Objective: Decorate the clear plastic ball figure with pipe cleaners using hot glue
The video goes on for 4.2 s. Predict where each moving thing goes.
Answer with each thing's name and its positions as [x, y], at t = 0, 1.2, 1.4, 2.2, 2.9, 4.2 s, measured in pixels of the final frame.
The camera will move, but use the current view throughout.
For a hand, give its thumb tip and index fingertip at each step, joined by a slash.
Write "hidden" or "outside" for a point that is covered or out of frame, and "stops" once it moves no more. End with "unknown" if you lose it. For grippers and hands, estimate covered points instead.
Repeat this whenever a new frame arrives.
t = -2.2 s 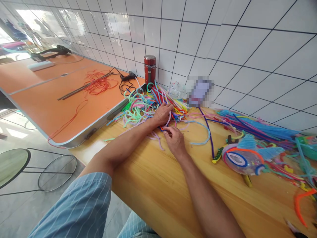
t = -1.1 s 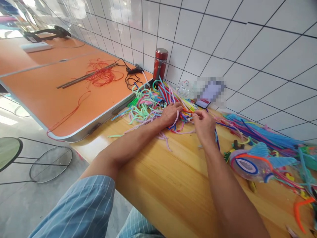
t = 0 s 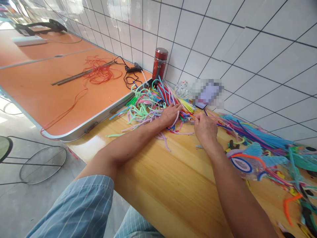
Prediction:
long orange pipe cleaner: [191, 117] [223, 164] [220, 171] [234, 187] [220, 179] [224, 190]
left hand: [178, 113]/[180, 111] [181, 96]/[182, 93] [205, 104]/[201, 102] [231, 186]/[223, 186] [224, 183]/[216, 183] [228, 195]/[211, 188]
right hand: [197, 119]/[195, 119] [272, 205]/[262, 203] [272, 208]/[263, 205] [261, 205]/[251, 202] [252, 199]/[246, 196] [241, 202]/[230, 193]

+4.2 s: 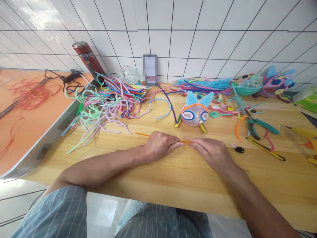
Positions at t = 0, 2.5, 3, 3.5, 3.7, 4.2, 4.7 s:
long orange pipe cleaner: [181, 141] [210, 166] [206, 145] [216, 147] [216, 147] [210, 144] [208, 141]
left hand: [182, 144]/[175, 146] [182, 155]/[181, 155] [183, 145]/[178, 145] [182, 145]/[178, 146] [183, 147]/[178, 147] [181, 146]/[179, 147] [181, 145]/[179, 147]

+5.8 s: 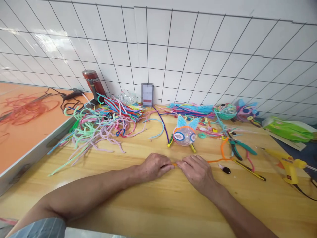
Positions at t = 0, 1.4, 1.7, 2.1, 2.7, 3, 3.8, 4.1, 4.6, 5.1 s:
long orange pipe cleaner: [204, 162] [211, 178] [211, 184] [222, 181] [204, 171] [205, 171] [203, 169] [205, 171] [205, 172] [202, 169]
left hand: [173, 167]/[168, 171] [180, 184]/[178, 189] [183, 195]/[174, 199] [178, 182]/[177, 186] [173, 166]/[173, 169] [173, 169]/[173, 169] [172, 165]/[169, 165] [172, 167]/[170, 166] [172, 168]/[171, 166] [171, 168]/[170, 161]
right hand: [180, 163]/[179, 165] [169, 202]/[172, 204] [163, 208]/[167, 201] [173, 205]/[171, 202] [180, 167]/[177, 168] [180, 167]/[177, 169] [180, 166]/[179, 169] [180, 165]/[179, 168] [180, 166]/[178, 168] [181, 163]/[181, 165]

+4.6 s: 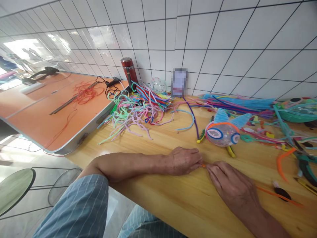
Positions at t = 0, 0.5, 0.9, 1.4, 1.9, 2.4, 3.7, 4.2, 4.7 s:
long orange pipe cleaner: [250, 184] [246, 180] [247, 182] [248, 181] [253, 182] [255, 184] [257, 183] [256, 182] [257, 186]
left hand: [201, 166]/[198, 164] [199, 166]/[198, 158] [199, 165]/[197, 164] [199, 163]/[198, 166] [202, 160]/[200, 161] [205, 163]/[200, 164] [204, 166]/[197, 165] [203, 165]/[200, 165] [205, 169]/[203, 168]
right hand: [212, 167]/[208, 169] [214, 164]/[213, 167] [210, 166]/[210, 171] [212, 166]/[209, 167] [218, 165]/[215, 164] [217, 166]/[213, 164] [216, 166]/[213, 163] [215, 167]/[211, 164] [212, 167]/[208, 166]

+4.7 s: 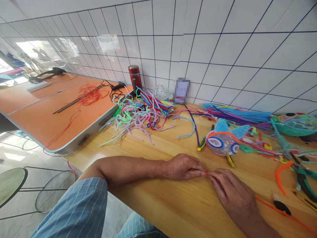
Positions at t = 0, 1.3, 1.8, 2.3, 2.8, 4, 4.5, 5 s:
long orange pipe cleaner: [257, 198] [251, 192] [251, 191] [244, 188] [243, 186] [245, 190] stops
left hand: [205, 178]/[203, 176] [201, 170]/[195, 170] [200, 165]/[196, 166] [203, 169]/[203, 167] [201, 166]/[201, 168] [204, 164]/[201, 157] [207, 155]/[203, 136] [219, 154]/[216, 131]
right hand: [213, 176]/[209, 174] [217, 174]/[212, 173] [220, 172]/[216, 171] [217, 173]/[213, 173] [219, 172]/[215, 173] [226, 169]/[229, 174] [239, 157]/[251, 146] [225, 152]/[234, 141]

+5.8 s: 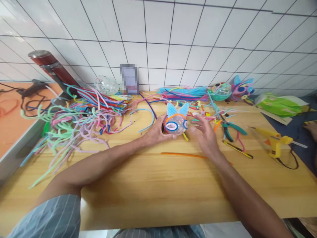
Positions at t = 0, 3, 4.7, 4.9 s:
yellow hot glue gun: [275, 141] [275, 141] hidden [215, 146]
left hand: [176, 138]/[171, 115] [131, 142]/[135, 131] [182, 137]/[175, 118] unknown
right hand: [190, 127]/[193, 115] [287, 157]/[298, 161] unknown

